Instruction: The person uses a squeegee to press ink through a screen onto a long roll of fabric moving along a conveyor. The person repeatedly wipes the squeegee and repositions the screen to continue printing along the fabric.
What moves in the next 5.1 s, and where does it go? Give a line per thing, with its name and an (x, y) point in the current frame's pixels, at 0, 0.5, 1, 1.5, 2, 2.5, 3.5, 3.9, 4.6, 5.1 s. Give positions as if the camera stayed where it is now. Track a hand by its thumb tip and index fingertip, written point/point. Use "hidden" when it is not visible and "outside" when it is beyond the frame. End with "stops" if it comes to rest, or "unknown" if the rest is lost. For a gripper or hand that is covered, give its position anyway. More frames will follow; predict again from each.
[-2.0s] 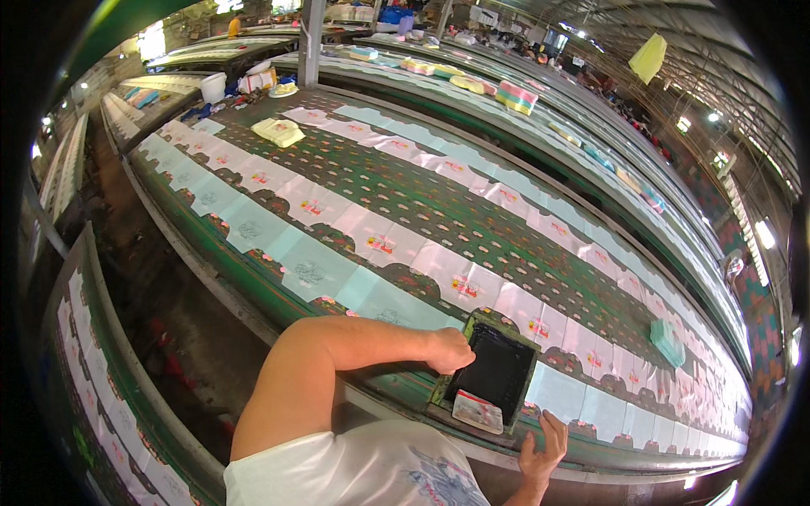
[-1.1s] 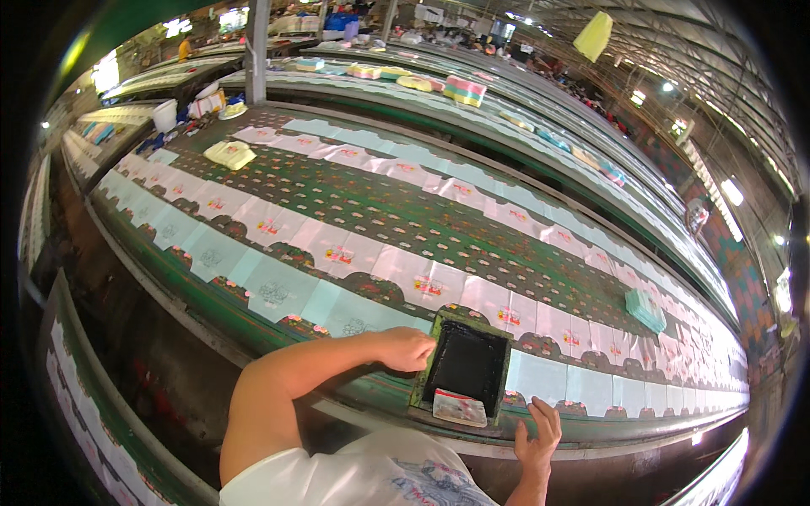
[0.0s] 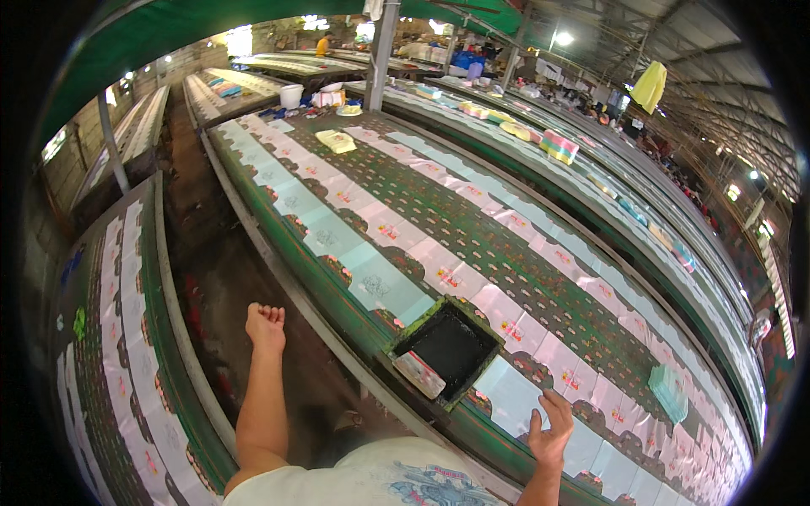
green-framed printing screen: (444, 353) (444, 353) (444, 353) (444, 353) (445, 353) (446, 353) (510, 411) stops
squeegee with red stripe: (419, 374) (419, 374) (419, 374) (419, 374) (419, 374) (419, 374) (499, 435) (502, 433) (526, 384) (498, 424)
left hand: (258, 302)/(261, 310) (250, 309)/(251, 306) (390, 301)/(391, 294) (412, 350)/(423, 333) (402, 355)/(420, 335) (399, 349)/(414, 338) (465, 408)/(475, 399) (466, 410)/(478, 394) (466, 396)/(479, 387) (465, 395)/(481, 388)
right hand: (536, 414)/(541, 401) (532, 411)/(536, 398) (519, 413)/(519, 402) (479, 422)/(487, 411) (456, 414)/(471, 403) (445, 410)/(461, 399) (493, 460)/(500, 443) (508, 447)/(505, 433) (533, 396)/(528, 379) (500, 443)/(501, 421)

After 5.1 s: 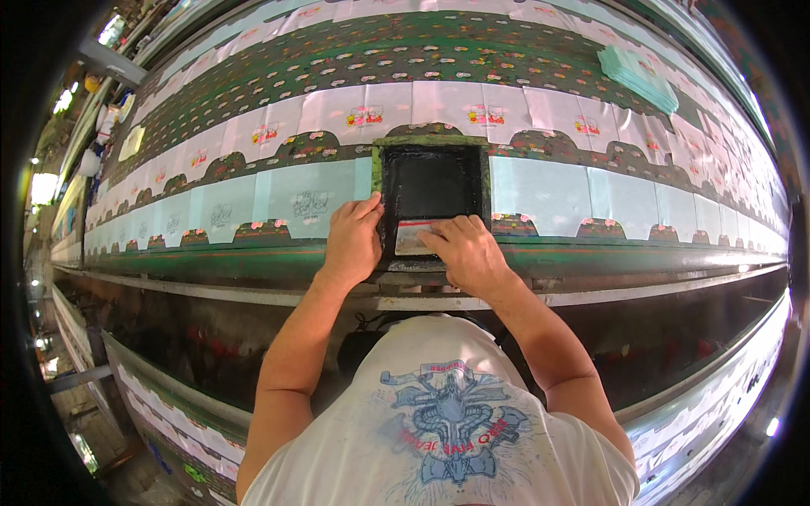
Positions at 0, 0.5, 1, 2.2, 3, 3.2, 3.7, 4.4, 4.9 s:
green-framed printing screen: (433, 209) (431, 212) (453, 202) (557, 211) (560, 208) (561, 209) (560, 210) (565, 214) (565, 214)
squeegee with red stripe: (427, 237) (431, 259) (451, 260) (553, 254) (550, 162) (547, 186) (546, 255) (553, 253) (558, 252)
left hand: (370, 230)/(380, 208) (389, 237)/(384, 206) (398, 236)/(400, 216) (504, 238)/(507, 220) (504, 231)/(510, 208) (496, 233)/(505, 210) (501, 229)/(506, 208) (454, 248)/(458, 238) (455, 255)/(454, 252)
right hand: (449, 254)/(425, 232) (453, 280)/(448, 254) (496, 275)/(500, 253) (566, 273)/(556, 253) (567, 172)/(549, 156) (567, 198)/(549, 181) (561, 276)/(551, 255) outside unknown

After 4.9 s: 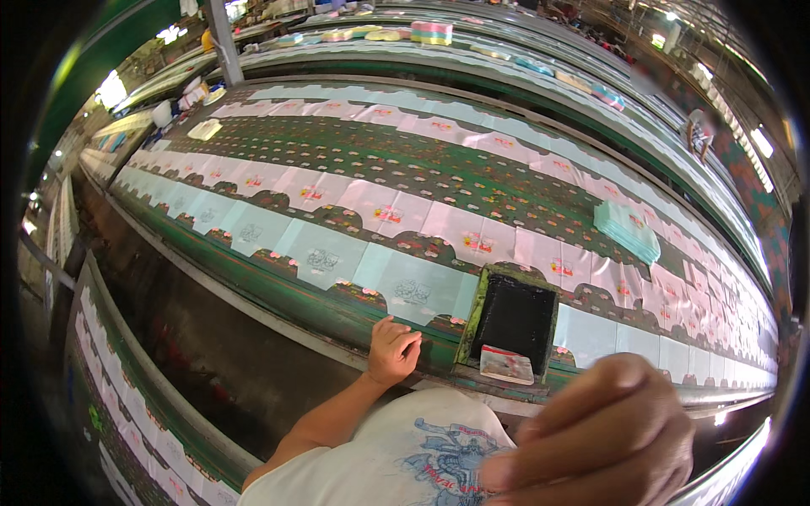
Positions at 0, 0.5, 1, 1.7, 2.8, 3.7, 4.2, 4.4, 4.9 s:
green-framed printing screen: (513, 325) (513, 325) (513, 325) (525, 326) (575, 343) (579, 346) stops
squeegee with red stripe: (506, 366) (506, 366) (506, 366) (506, 366) (579, 374) (579, 324) (576, 375) (576, 380) (578, 381)
left hand: (412, 342)/(411, 337) (418, 341)/(411, 342) (453, 339)/(455, 321) (475, 343)/(484, 327) (536, 363)/(542, 348) (539, 356)/(547, 342) (545, 354)/(550, 341) (545, 357)/(552, 341) (542, 363)/(551, 346)
right hand: outside (544, 369)/(554, 365) (573, 359)/(578, 346) (541, 391)/(549, 371) (590, 390)/(590, 374) (595, 333)/(586, 318) (586, 385)/(582, 368) (580, 397)/(582, 376) (603, 393)/(606, 381)

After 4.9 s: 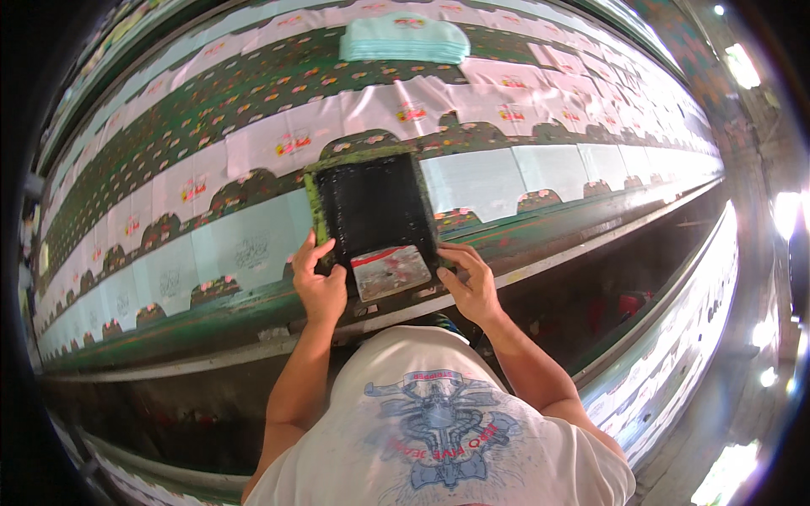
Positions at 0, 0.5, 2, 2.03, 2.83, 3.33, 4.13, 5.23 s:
green-framed printing screen: (375, 224) (464, 197) (495, 197) (493, 195) (503, 186) (511, 194) (495, 196) (574, 183)
squeegee with red stripe: (390, 272) (390, 272) (487, 169) (485, 161) (499, 239) (509, 238) stops
left hand: (335, 266)/(332, 242) (422, 240)/(424, 221) (453, 219)/(450, 201) (452, 218)/(449, 200) (486, 211)/(473, 181) (224, 71)/(222, 67) (453, 232)/(441, 205) (533, 212)/(532, 204)
right hand: (438, 274)/(438, 254) (517, 253)/(515, 236) (508, 173)/(491, 165) (504, 165)/(488, 155) (514, 260)/(504, 234) (718, 233)/(716, 201) (527, 235)/(528, 209) (596, 220)/(594, 203)

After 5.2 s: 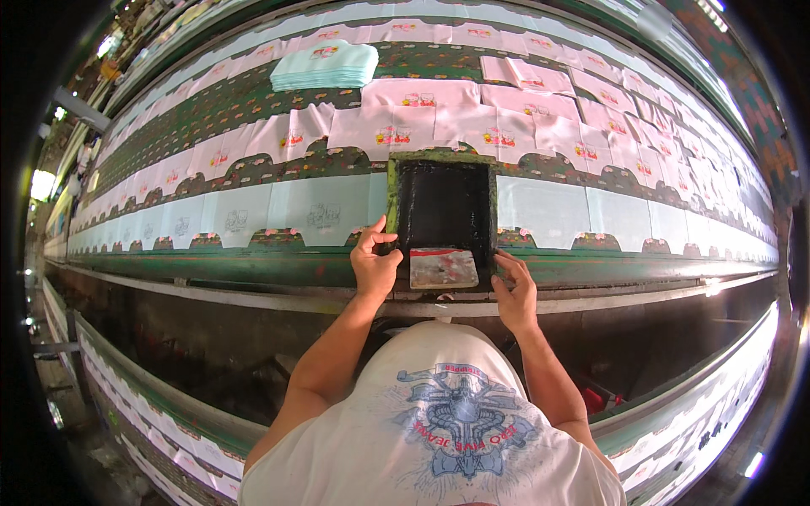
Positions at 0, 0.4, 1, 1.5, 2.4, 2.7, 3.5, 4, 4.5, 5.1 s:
green-framed printing screen: (442, 223) (443, 222) (442, 219) (439, 217) (443, 219) (493, 217) (546, 226) (543, 224) (552, 223) (554, 222)
squeegee with red stripe: (443, 268) (442, 266) (453, 175) (447, 243) (453, 266) (453, 266) (505, 265) (503, 263) (525, 235) (523, 238)
left hand: (396, 250)/(393, 240) (399, 249)/(396, 239) (403, 249)/(399, 223) (397, 249)/(399, 227) (395, 247)/(397, 223) (439, 245)/(446, 227) (500, 249)/(503, 235) (496, 249)/(498, 241) (508, 250)/(506, 233) (509, 247)/(511, 227)
right hand: (492, 280)/(495, 257) (447, 289)/(439, 265) (462, 181)/(443, 168) (454, 244)/(435, 227) (480, 285)/(488, 261) (521, 286)/(527, 263) (579, 287)/(580, 269) (561, 282)/(553, 265) (570, 242)/(554, 233) (564, 239)/(550, 224)

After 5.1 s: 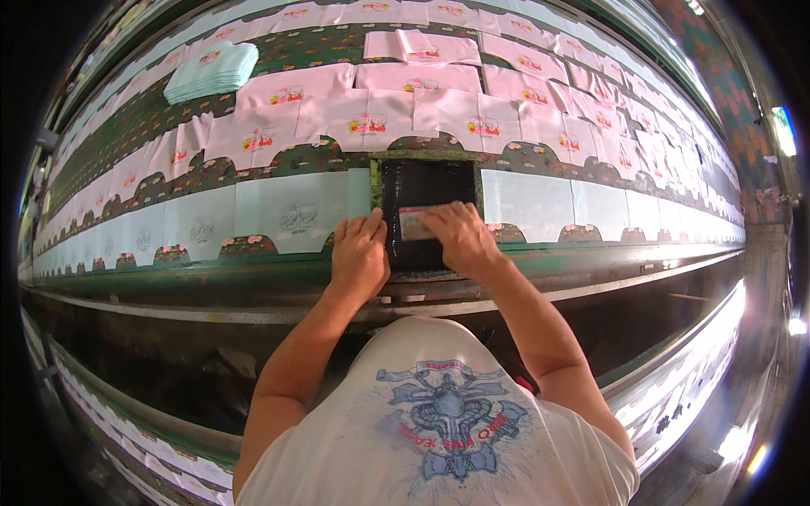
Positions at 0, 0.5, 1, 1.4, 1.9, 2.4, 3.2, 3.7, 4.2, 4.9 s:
green-framed printing screen: (427, 216) (439, 214) (433, 213) (433, 213) (436, 207) (433, 207) (435, 209) (432, 209) (429, 209) (501, 212)
squeegee with red stripe: (429, 223) (434, 262) (435, 257) (437, 256) (435, 255) (430, 255) (437, 259) (433, 260) (424, 264) (499, 261)
left hand: (379, 245)/(382, 222) (390, 237)/(391, 216) (384, 235)/(384, 225) (387, 238)/(386, 231) (391, 239)/(384, 234) (391, 239)/(382, 234) (396, 239)/(386, 227) (392, 241)/(384, 225) (385, 244)/(385, 214) (458, 238)/(466, 226)
right hand: (445, 233)/(425, 217) (435, 291)/(430, 263) (430, 283)/(430, 261) (433, 283)/(434, 261) (431, 278)/(433, 261) (431, 280)/(429, 259) (429, 282)/(430, 259) (426, 279)/(429, 258) (432, 286)/(430, 259) (539, 267)/(541, 248)

